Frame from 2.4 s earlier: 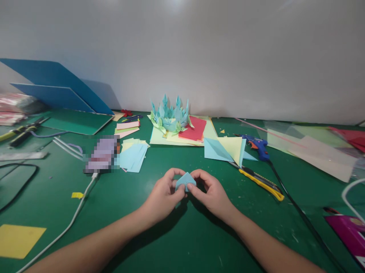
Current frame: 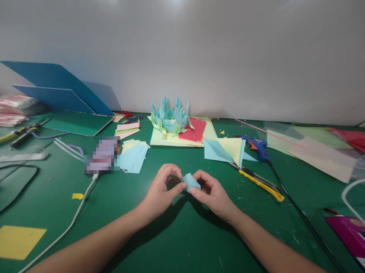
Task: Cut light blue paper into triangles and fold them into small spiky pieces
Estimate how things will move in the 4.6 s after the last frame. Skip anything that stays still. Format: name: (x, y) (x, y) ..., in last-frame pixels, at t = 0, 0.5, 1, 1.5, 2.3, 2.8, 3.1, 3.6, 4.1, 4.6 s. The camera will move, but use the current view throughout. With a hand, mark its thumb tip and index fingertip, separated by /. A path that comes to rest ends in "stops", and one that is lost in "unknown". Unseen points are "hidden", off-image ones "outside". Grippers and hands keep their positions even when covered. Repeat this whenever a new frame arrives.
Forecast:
small folded light blue paper: (191, 182) (185, 182) (183, 178) (184, 177) (185, 179) (185, 181) (185, 181) (183, 181) (183, 180) (191, 180)
left hand: (187, 184)/(181, 181) (190, 178)/(187, 180) (189, 177)/(187, 178) (188, 176)/(188, 177) (190, 181)/(190, 179) (192, 185)/(188, 181) (191, 184)/(187, 183) (191, 182)/(186, 182) (191, 184)/(187, 181) (191, 180)/(183, 174)
right hand: (189, 189)/(195, 189) (184, 196)/(189, 188) (187, 186)/(189, 184) (189, 183)/(187, 181) (193, 180)/(197, 186) (193, 181)/(198, 188) (192, 182)/(198, 188) (191, 183)/(195, 183) (189, 186)/(190, 178) (197, 176)/(200, 174)

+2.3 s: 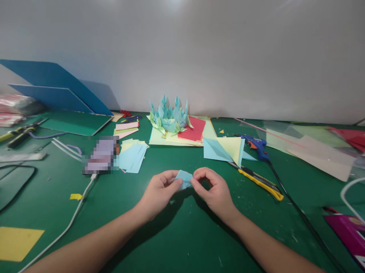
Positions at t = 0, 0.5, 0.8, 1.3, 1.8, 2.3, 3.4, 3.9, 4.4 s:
small folded light blue paper: (184, 179) (184, 180) (184, 181) (182, 181) (182, 180) (190, 180) (184, 181) (184, 184) (186, 186)
left hand: (189, 180)/(189, 179) (191, 184)/(187, 181) (190, 184)/(186, 182) (190, 182)/(185, 181) (190, 183)/(186, 181) (190, 179)/(182, 174) (186, 177)/(184, 179) (189, 188)/(188, 180) (186, 193)/(188, 174)
right hand: (193, 180)/(196, 185) (192, 181)/(197, 188) (191, 182)/(197, 188) (190, 183)/(194, 183) (188, 186)/(189, 178) (196, 176)/(199, 173) (188, 184)/(181, 184) (187, 185)/(183, 184) (189, 182)/(188, 187)

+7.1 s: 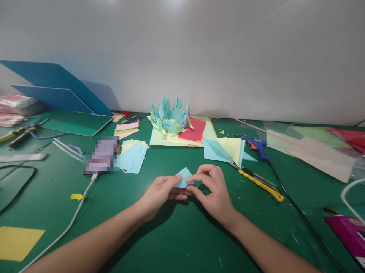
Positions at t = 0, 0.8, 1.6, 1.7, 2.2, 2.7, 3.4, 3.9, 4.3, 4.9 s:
left hand: (186, 174)/(188, 185) (191, 177)/(191, 184) (193, 181)/(193, 186) (194, 181)/(193, 186) (195, 184)/(191, 190) (191, 177)/(193, 186) (189, 175)/(191, 187) (190, 175)/(189, 188) (193, 180)/(194, 191) (194, 183)/(198, 190)
right hand: (190, 183)/(188, 182) (191, 181)/(189, 183) (193, 179)/(194, 184) (193, 179)/(194, 184) (193, 180)/(195, 187) (194, 180)/(192, 185) (193, 181)/(189, 184) (188, 186)/(186, 187) (192, 183)/(190, 187) (193, 182)/(193, 185)

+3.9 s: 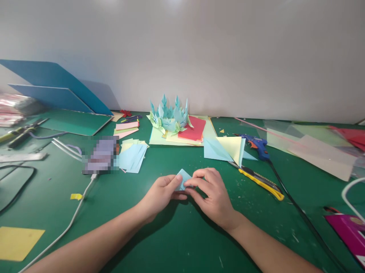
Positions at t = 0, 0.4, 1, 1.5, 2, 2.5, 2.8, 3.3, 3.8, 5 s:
small folded light blue paper: (183, 179) (185, 179) (187, 179) (187, 180) (186, 181) (189, 184) (190, 181) (184, 177) (182, 176) (185, 181)
left hand: (190, 175)/(189, 188) (193, 179)/(194, 190) (194, 182)/(198, 189) (194, 185)/(194, 189) (188, 188)/(183, 183) (191, 192)/(187, 193) (190, 187)/(181, 183) (185, 175)/(185, 175) (185, 173)/(178, 168) (187, 189)/(183, 185)
right hand: (188, 185)/(185, 186) (192, 183)/(190, 186) (193, 181)/(193, 185) (191, 184)/(192, 182) (188, 184)/(189, 186) (190, 188)/(193, 194) (190, 185)/(193, 187) (191, 187)/(186, 181) (191, 181)/(189, 180) (193, 179)/(195, 181)

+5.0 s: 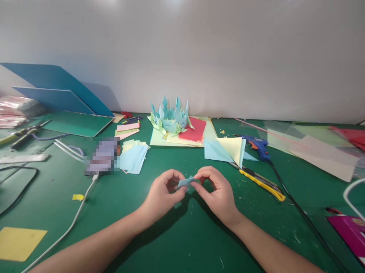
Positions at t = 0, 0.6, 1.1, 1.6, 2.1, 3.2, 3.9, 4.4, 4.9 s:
small folded light blue paper: (186, 182) (185, 181) (193, 181) (193, 182) (188, 176) (189, 181) stops
left hand: (188, 189)/(184, 186) (186, 188)/(183, 183) (191, 197)/(190, 181) (193, 195)/(190, 188) (190, 188)/(186, 179) (186, 184)/(187, 185) (184, 185)/(188, 185) (182, 186)/(190, 189) (189, 186)/(186, 183)
right hand: (194, 180)/(196, 182) (193, 184)/(191, 186) (197, 182)/(197, 184) (195, 181)/(194, 182) (191, 189)/(186, 180) (195, 185)/(189, 186) (192, 186)/(189, 186) (191, 186)/(189, 188) (193, 184)/(192, 187)

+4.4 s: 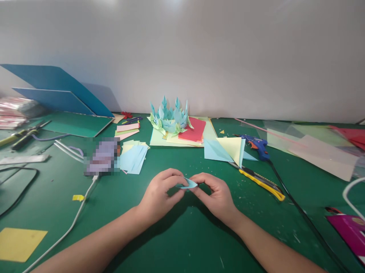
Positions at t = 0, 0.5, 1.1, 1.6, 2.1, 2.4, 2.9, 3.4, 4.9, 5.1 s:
small folded light blue paper: (189, 184) (190, 182) (191, 192) (191, 193) (187, 183) (184, 184) (183, 176) (185, 178) (187, 183) (187, 184)
left hand: (182, 186)/(189, 188) (189, 186)/(186, 183) (189, 194)/(186, 190) (190, 195)/(186, 192) (192, 188)/(187, 190) (191, 188)/(186, 189) (187, 176)/(174, 170) (185, 176)/(186, 180) (187, 187)/(190, 182) (187, 188)/(190, 182)
right hand: (190, 185)/(188, 187) (192, 184)/(191, 187) (195, 183)/(196, 190) (192, 185)/(193, 189) (189, 184)/(192, 191) (188, 185)/(191, 191) (194, 183)/(185, 181) (190, 186)/(186, 185) (191, 181)/(198, 184) (191, 181)/(200, 185)

